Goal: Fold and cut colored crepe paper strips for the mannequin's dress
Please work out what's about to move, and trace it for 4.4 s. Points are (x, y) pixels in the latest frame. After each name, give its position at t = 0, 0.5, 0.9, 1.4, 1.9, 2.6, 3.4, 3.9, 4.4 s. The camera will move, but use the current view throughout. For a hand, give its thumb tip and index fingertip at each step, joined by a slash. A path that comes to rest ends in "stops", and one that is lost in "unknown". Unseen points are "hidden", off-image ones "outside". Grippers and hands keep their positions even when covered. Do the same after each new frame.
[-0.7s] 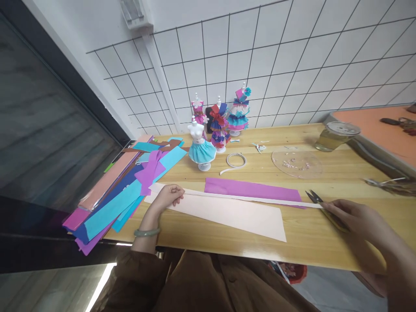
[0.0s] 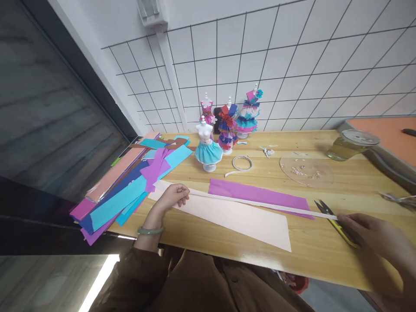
thin pale pink paper strip: (260, 205) (268, 211) (274, 212) (281, 206) (276, 207) (286, 205) (313, 209) stops
wide pale pink crepe paper sheet: (228, 215) (228, 215) (228, 215) (228, 215) (228, 215) (217, 211) (180, 195) (127, 144) (153, 168)
left hand: (191, 191)/(188, 195) (194, 198)/(190, 201) (200, 198)/(196, 201) (210, 206)/(208, 209) (208, 189)/(208, 192) (209, 197)/(207, 189) (165, 195)/(170, 195) (117, 170)/(115, 167) (150, 157)/(146, 153)
right hand: (337, 218)/(339, 225) (345, 217)/(356, 233) unknown

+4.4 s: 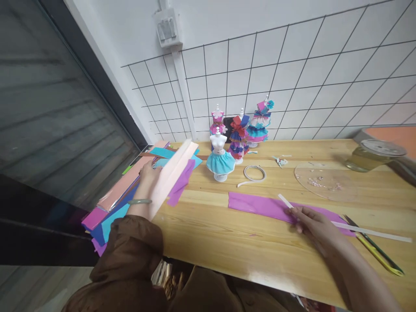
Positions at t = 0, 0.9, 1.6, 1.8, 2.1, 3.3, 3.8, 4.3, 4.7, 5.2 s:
thin pale pink paper strip: (338, 224) (335, 223) (336, 222) (331, 221) (329, 220) (318, 217) stops
wide pale pink crepe paper sheet: (169, 178) (173, 176) (175, 169) stops
folded purple crepe paper scrap: (181, 182) (181, 182) (196, 170) (192, 171) (190, 172) (187, 176) stops
left hand: (162, 166)/(157, 161) (189, 183)/(183, 174) (196, 187)/(192, 179) (188, 182)/(185, 179) (186, 187)/(185, 181) (180, 180)/(178, 180) (175, 180)/(173, 175) (173, 179)/(170, 173) (173, 179)/(170, 173) (171, 179)/(167, 172)
right hand: (291, 209)/(287, 213) (290, 210)/(288, 218) (289, 211)/(284, 211) (289, 210)/(286, 212) (287, 212)/(283, 212) (281, 213)/(280, 219) (281, 214)/(280, 219) (281, 217)/(277, 217) stops

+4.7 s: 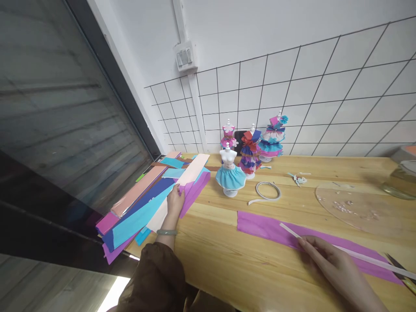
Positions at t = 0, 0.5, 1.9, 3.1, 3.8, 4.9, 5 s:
thin pale pink paper strip: (344, 250) (346, 251) (340, 250) (353, 252) (348, 248) stops
long magenta crepe paper strip: (304, 237) (304, 237) (304, 237) (304, 237) (298, 235) (277, 226) (276, 226)
left hand: (182, 191)/(180, 184) (181, 190)/(176, 183) (177, 194)/(181, 192) (210, 196)/(210, 194) (242, 209)/(239, 210) (232, 204)/(234, 200) (233, 205)/(235, 201)

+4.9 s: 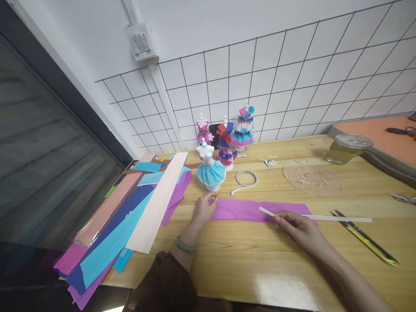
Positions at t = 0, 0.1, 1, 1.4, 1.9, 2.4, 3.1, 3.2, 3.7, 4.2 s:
thin pale pink paper strip: (313, 218) (313, 217) (316, 216) (313, 216) (300, 216) (293, 215) (275, 213) (278, 209) (288, 207) (296, 211)
left hand: (217, 199)/(218, 194) (218, 199)/(219, 195) (218, 199)/(219, 195) (218, 199)/(220, 194) (219, 200)/(220, 195) (237, 221)/(240, 224) (210, 196)/(212, 203) (209, 195)/(210, 202) (220, 204)/(220, 213) (229, 207)/(228, 216)
right hand: (274, 218)/(275, 226) (276, 218)/(276, 225) (276, 215)/(276, 222) (273, 217)/(273, 225) (259, 224)/(259, 230) (245, 223)/(245, 231) (284, 220)/(281, 220) (294, 219)/(293, 220) (382, 217)/(374, 212) (328, 215)/(316, 203)

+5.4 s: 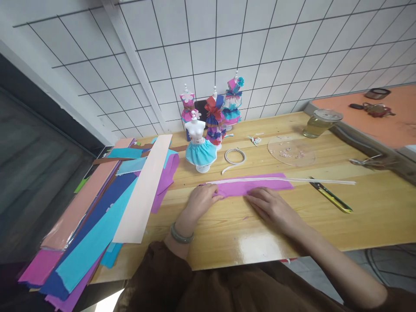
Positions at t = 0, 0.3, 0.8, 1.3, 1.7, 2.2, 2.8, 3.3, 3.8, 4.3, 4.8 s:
long magenta crepe paper strip: (250, 185) (248, 185) (248, 184) (249, 184) (241, 196) (239, 197) (238, 196) (235, 196) (234, 194) (235, 193) (237, 190)
left hand: (223, 198)/(219, 195) (221, 196)/(217, 194) (222, 198)/(218, 194) (220, 193)/(216, 192) (218, 190)/(215, 187) (212, 187)/(213, 189) (214, 193)/(211, 195) (214, 196)/(213, 197) (216, 196)/(217, 191) (213, 194)/(216, 194) (209, 185)/(209, 185)
right hand: (254, 205)/(244, 197) (231, 232)/(225, 208) (271, 207)/(270, 194) (251, 208)/(243, 198) (256, 212)/(245, 205) (253, 209)/(244, 204) (248, 210)/(241, 204) (252, 189)/(246, 185) (250, 179)/(246, 179) (237, 186)/(229, 179) (245, 185)/(242, 185)

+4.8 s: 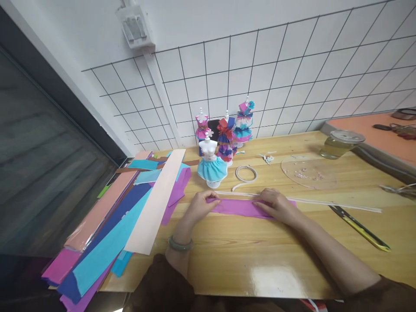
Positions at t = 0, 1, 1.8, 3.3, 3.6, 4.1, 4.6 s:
left hand: (220, 201)/(219, 201) (216, 199)/(216, 190) (215, 197)/(216, 192) (214, 195)/(214, 193) (214, 196)/(214, 194) (215, 196)/(215, 195) (243, 214)/(245, 213)
right hand: (256, 204)/(253, 204) (277, 192)/(274, 189) (280, 192)/(275, 190) (280, 189)/(276, 186) (281, 189)/(277, 186) (278, 191)/(274, 188) (245, 217)/(239, 215)

